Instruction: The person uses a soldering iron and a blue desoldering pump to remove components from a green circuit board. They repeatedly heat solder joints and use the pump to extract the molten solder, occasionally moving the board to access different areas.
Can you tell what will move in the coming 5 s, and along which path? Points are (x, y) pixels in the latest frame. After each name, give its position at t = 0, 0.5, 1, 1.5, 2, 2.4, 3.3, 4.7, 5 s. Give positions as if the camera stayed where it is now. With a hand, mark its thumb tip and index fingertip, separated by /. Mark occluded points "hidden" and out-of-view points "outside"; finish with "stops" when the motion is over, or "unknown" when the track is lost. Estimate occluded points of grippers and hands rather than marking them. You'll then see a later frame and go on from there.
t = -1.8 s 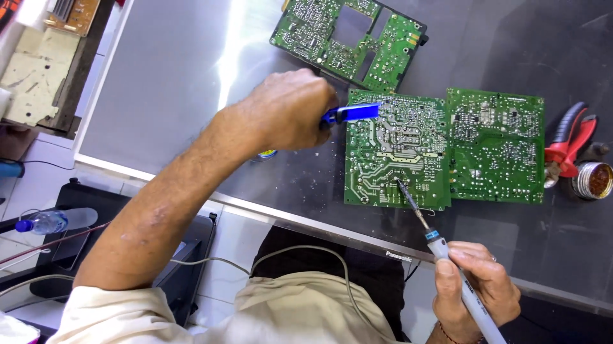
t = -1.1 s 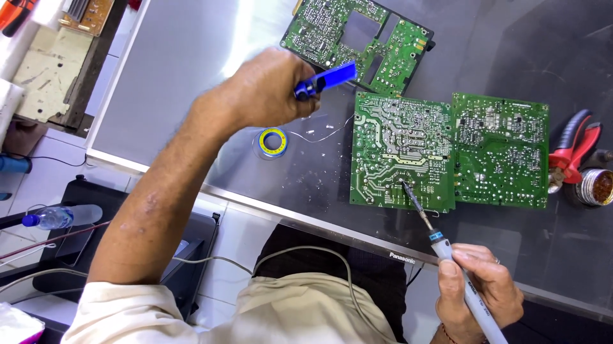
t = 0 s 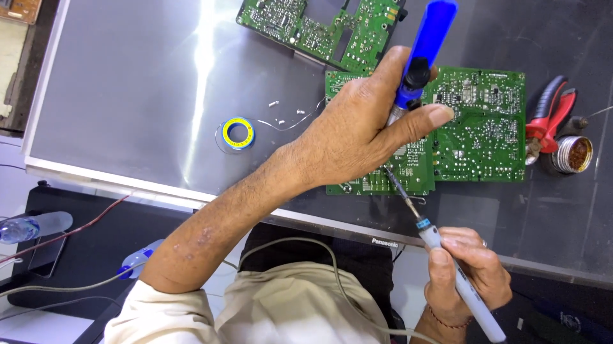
blue desoldering pump: (410, 93) (403, 96) (405, 96) (403, 95) (384, 76) (353, 64) (343, 71) (406, 77) (405, 87)
left hand: (445, 114)/(414, 92) (433, 113)/(410, 99) (437, 112)/(414, 101) (431, 110)/(419, 94) (409, 84)/(408, 78) (384, 63)/(379, 56) (339, 24)/(357, 93) (441, 93)/(426, 58) (438, 104)/(429, 45)

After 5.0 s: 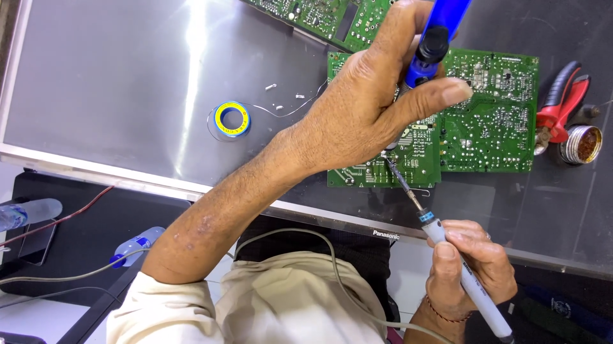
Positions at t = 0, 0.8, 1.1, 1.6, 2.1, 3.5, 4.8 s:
blue desoldering pump: (421, 70) (419, 84) (399, 66) (388, 25) (419, 64) (418, 65) (423, 36)
left hand: (460, 90)/(452, 20) (457, 106)/(431, 72) (435, 72)/(411, 61) (437, 19)/(415, 30) (465, 80)/outside (455, 82)/(448, 17) (472, 36)/(444, 33)

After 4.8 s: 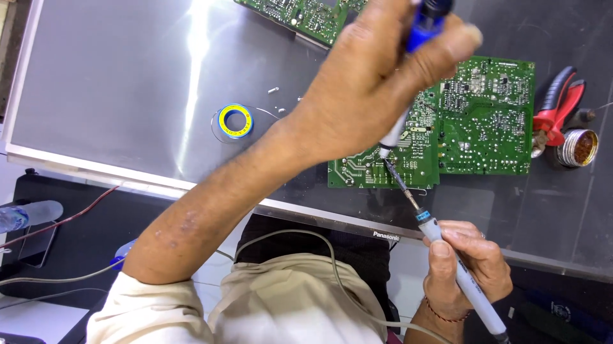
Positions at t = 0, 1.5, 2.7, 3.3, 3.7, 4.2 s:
grey soldering iron: (439, 242) (440, 245) (442, 233) (451, 239) stops
blue desoldering pump: (421, 40) (425, 81) (364, 62) (340, 179) (317, 162) (341, 175)
green circuit board with wide silver traces: (407, 132) (407, 132) (407, 132) (382, 122) (374, 118) (387, 124)
left hand: (467, 41)/(441, 38) (457, 96)/(452, 47) (408, 64)/(388, 54) (303, 189)/(361, 147) (295, 181)/(328, 123) (353, 193)/(350, 140)
right hand: (441, 242)/(447, 238) (443, 245)/(450, 243) (450, 239)/(458, 238) (465, 248)/(470, 246) (458, 248)/(466, 245) (459, 247)/(468, 244)

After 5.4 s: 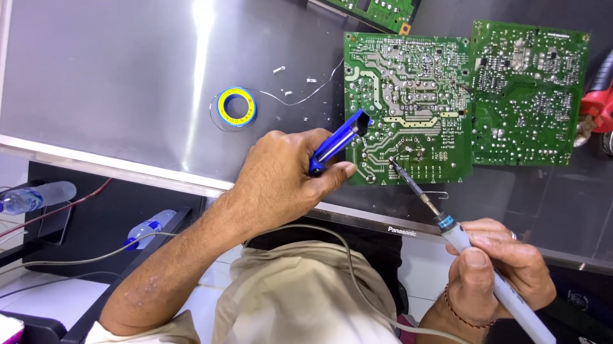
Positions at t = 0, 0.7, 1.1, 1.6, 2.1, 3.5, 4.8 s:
grey soldering iron: (461, 242) (462, 249) (469, 243) (471, 245) (470, 245) (452, 253) (449, 255)
right hand: (474, 249)/(481, 244) (476, 255)/(483, 251) (485, 240)/(481, 249) (485, 245)/(487, 251) (485, 245)/(486, 247) (457, 266)/(469, 259) (456, 271)/(469, 263)

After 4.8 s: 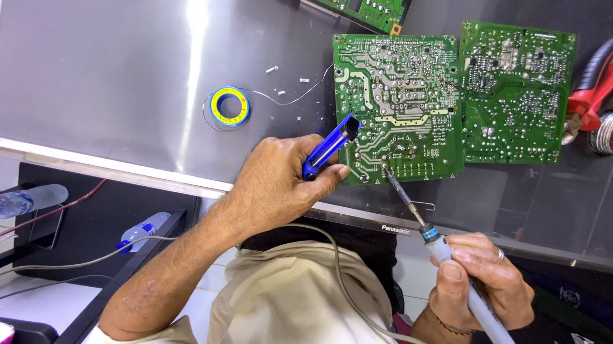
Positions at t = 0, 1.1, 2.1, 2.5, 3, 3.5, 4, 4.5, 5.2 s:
grey soldering iron: (442, 252) (453, 249) (435, 253) (426, 256) (435, 252) (441, 260) (441, 259) (445, 258) (445, 256)
blue desoldering pump: (325, 151) (325, 151) (324, 151) (325, 150) (333, 89) (358, 136) (404, 76) (430, 43) (415, 74)
left hand: (342, 169)/(322, 177) (344, 169)/(324, 174) (343, 169)/(322, 175) (343, 169)/(323, 174) (325, 114)/(339, 110) unknown
right hand: (448, 268)/(461, 260) (467, 256)/(473, 252) (441, 269)/(454, 261) (427, 269)/(441, 266) (443, 267)/(453, 260) (442, 264)/(453, 261) (441, 262)/(453, 260) (449, 261)/(458, 259) (451, 262)/(462, 259)

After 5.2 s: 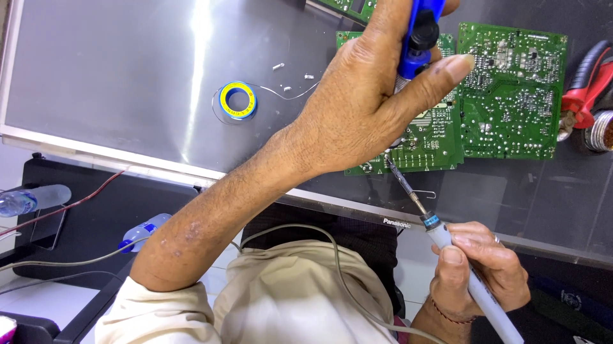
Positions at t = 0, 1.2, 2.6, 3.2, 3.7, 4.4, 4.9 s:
blue desoldering pump: (415, 59) (369, 31) (396, 74) (382, 61) (354, 78) (276, 19) (298, 38)
left hand: (462, 66)/(448, 7) (421, 10)/(396, 8) (436, 80)/(426, 21) (429, 57)/(409, 2) outside/(385, 28) outside outside/(303, 10)

